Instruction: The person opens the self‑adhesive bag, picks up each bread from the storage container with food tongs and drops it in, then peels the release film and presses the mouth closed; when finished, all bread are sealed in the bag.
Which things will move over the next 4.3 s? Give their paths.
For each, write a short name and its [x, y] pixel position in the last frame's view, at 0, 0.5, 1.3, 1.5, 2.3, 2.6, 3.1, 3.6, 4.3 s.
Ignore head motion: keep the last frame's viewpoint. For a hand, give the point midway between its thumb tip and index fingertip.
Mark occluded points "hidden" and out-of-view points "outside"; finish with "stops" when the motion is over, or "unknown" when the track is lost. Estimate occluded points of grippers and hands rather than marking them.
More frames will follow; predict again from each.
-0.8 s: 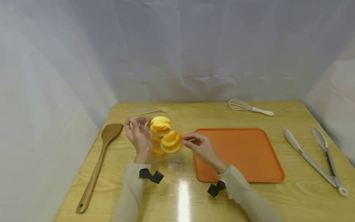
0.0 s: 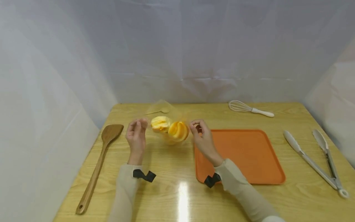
clear plastic bag of breads: [169, 128] [171, 127] [173, 133] [172, 130] [173, 131] [171, 135] stops
left hand: [136, 120] [140, 118] [143, 116] [138, 114] [137, 113] [140, 116] [136, 116] [140, 116] [140, 113]
right hand: [186, 124] [190, 119] [189, 113] [192, 112] [192, 113] [187, 117] stops

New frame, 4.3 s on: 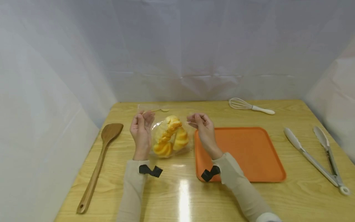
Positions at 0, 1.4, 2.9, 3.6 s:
left hand: [139, 112] [146, 114] stops
right hand: [188, 114] [145, 110] [152, 110] [162, 113]

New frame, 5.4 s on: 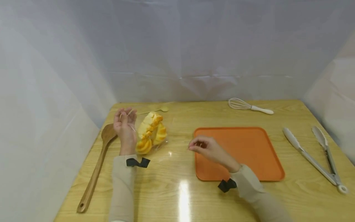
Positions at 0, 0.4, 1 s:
thin clear release film strip: [184, 149] [159, 164] [171, 159]
right hand: [184, 147] [154, 166] [168, 142]

